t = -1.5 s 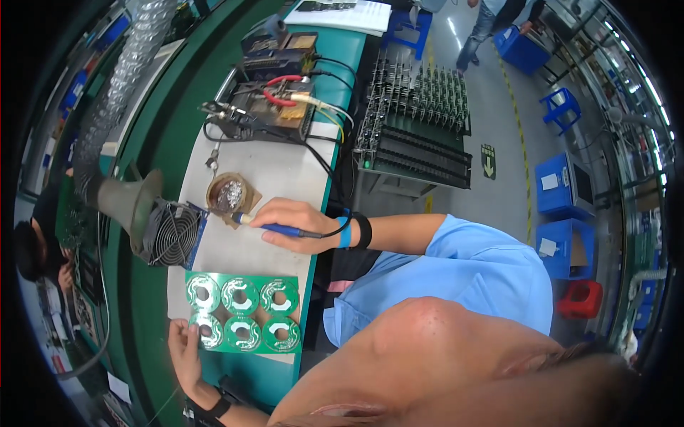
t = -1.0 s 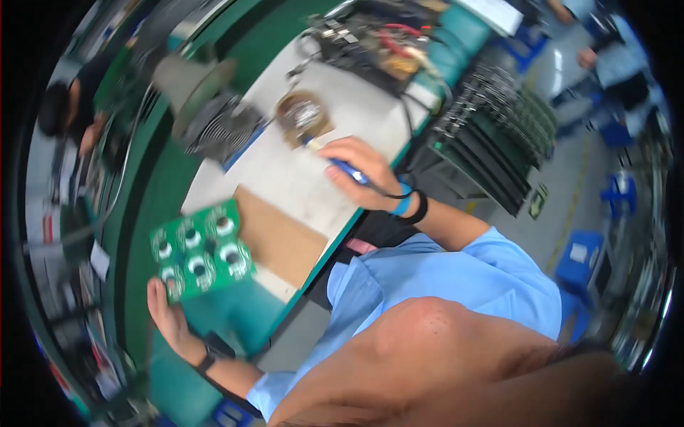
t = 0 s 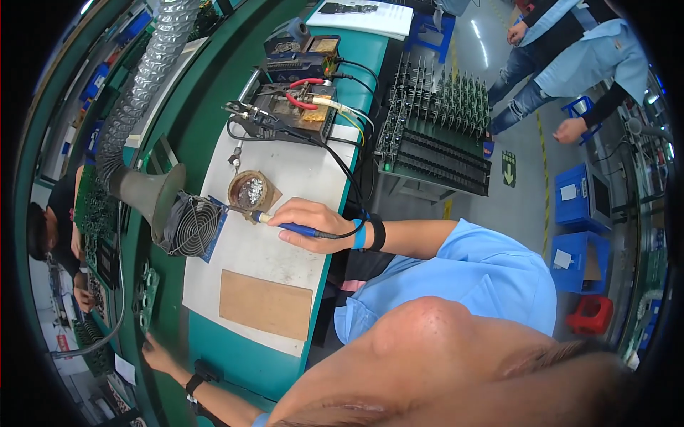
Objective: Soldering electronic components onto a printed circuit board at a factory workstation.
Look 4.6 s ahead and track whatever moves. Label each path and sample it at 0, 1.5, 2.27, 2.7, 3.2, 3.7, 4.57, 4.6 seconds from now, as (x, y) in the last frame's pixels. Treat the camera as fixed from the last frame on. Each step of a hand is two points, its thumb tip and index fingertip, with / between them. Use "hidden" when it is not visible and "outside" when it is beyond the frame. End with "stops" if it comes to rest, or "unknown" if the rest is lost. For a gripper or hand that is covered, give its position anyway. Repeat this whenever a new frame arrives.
blue-handled soldering iron: (280, 223) (357, 63) (312, 185) (314, 180) (303, 197) (300, 199) (394, 11) (395, 9)
right hand: (283, 236)/(272, 224) (384, 59)/(370, 34) (328, 168)/(313, 175) (334, 161)/(318, 170) (318, 178)/(306, 186) (314, 184)/(302, 193) (418, 7)/(404, 4) (418, 7)/(403, 5)

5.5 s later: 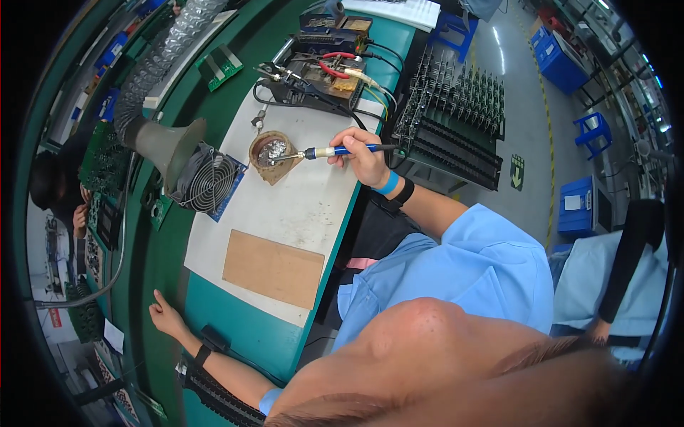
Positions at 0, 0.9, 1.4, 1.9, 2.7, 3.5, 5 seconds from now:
blue-handled soldering iron: (327, 152) (346, 137) (349, 141) (327, 160) (321, 162) hidden (321, 162)
left hand: (152, 289)/(161, 314) (150, 284)/(162, 293) (160, 289)/(160, 291) (149, 297)/(163, 313) (146, 301)/(152, 301) stops
right hand: (346, 136)/(331, 145) (372, 126)/(354, 131) (351, 143)/(349, 138) (342, 147)/(330, 155) (335, 149)/(323, 157) unknown

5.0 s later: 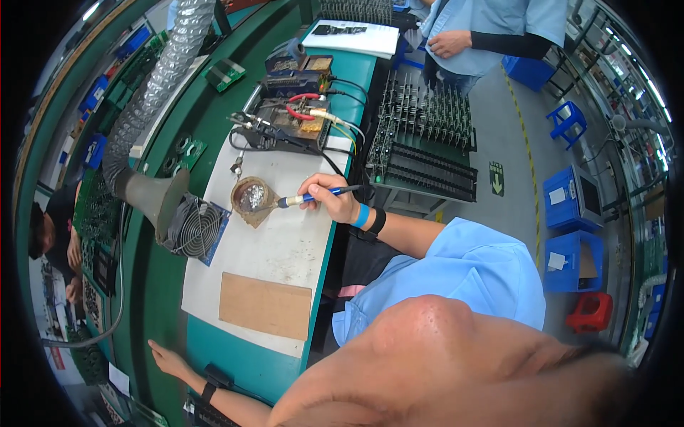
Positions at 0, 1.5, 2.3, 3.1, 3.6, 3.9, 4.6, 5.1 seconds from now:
blue-handled soldering iron: (298, 200) outside (282, 33) (289, 203) (304, 194) (302, 196) (296, 208) (298, 215)
left hand: (150, 339)/(159, 344) (151, 330)/(164, 348) (152, 332)/(165, 350) (153, 332)/(166, 352) (153, 329)/(167, 349) (155, 333)/(169, 353) stops
right hand: (310, 186)/(300, 195) outside (309, 12)/outside (302, 185)/(288, 196) (316, 177)/(302, 188) (317, 178)/(301, 188) (310, 192)/(297, 201) (311, 202)/(300, 209)

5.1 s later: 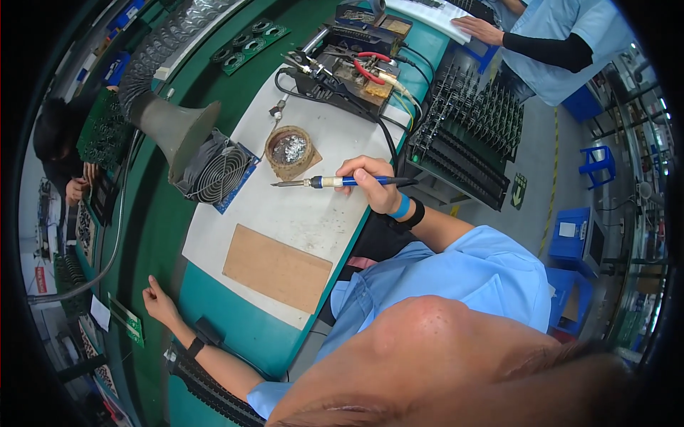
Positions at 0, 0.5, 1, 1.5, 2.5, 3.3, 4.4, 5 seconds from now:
blue-handled soldering iron: (337, 181) (337, 184) (339, 185) (343, 165) (332, 115) (336, 155) (331, 133) (327, 126)
left hand: (148, 276)/(157, 296) (148, 277)/(158, 297) (152, 279)/(160, 298) (154, 273)/(159, 283) (153, 257)/(162, 265) (146, 268)/(149, 267) (130, 332)/(121, 365) (166, 285)/(169, 294)
right hand: (356, 172)/(339, 175) (358, 173)/(341, 178) (359, 177)/(341, 181) (369, 156)/(351, 155) (358, 125)/(343, 117) (345, 159)/(335, 151) (357, 136)/(338, 129) (353, 128)/(334, 122)

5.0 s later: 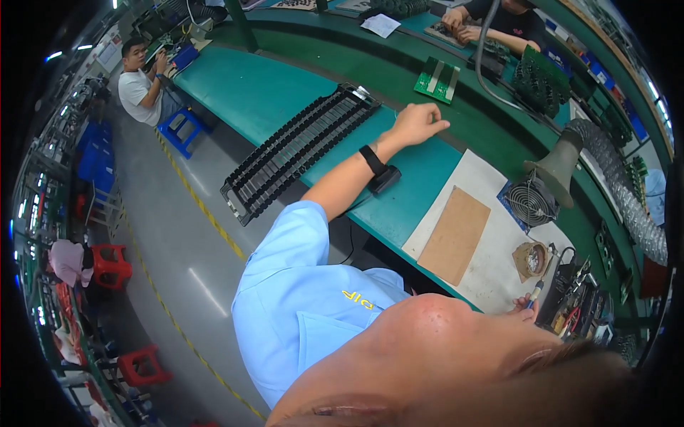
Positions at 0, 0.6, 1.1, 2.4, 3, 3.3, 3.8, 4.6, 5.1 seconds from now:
left hand: (448, 127)/(435, 124) (440, 125)/(434, 122) (433, 126)/(432, 117) (442, 128)/(432, 131) (442, 131)/(431, 132) (442, 133)/(431, 133) (440, 136)/(428, 134) (438, 139)/(424, 134) (434, 127)/(424, 123)

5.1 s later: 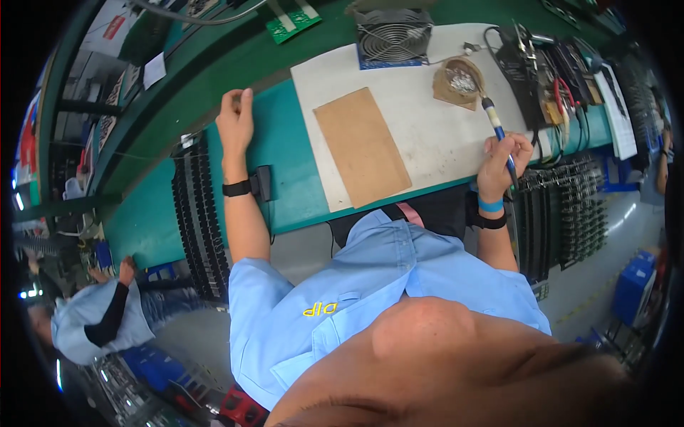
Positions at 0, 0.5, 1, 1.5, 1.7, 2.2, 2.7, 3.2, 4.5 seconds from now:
blue-handled soldering iron: (495, 121) (488, 85) (479, 82) stops
long black slotted PCB rack: (197, 219) (197, 219) (197, 219) (197, 219) (198, 216) (201, 217) (174, 144) (197, 51) (200, 44)
left hand: (253, 87)/(247, 92) (254, 82)/(256, 88) (219, 87)/(179, 97) (151, 211)/(131, 256) (219, 203)/(187, 202) (218, 225)/(196, 228) (187, 150)/(168, 149) (205, 59)/(192, 55) outside
right hand: (508, 141)/(511, 127) (519, 119)/(497, 95) (493, 120)/(471, 101) (441, 136)/(432, 116) (470, 130)/(453, 110) (502, 131)/(484, 108) (454, 138)/(452, 121) (446, 141)/(447, 131) (451, 147)/(451, 145)

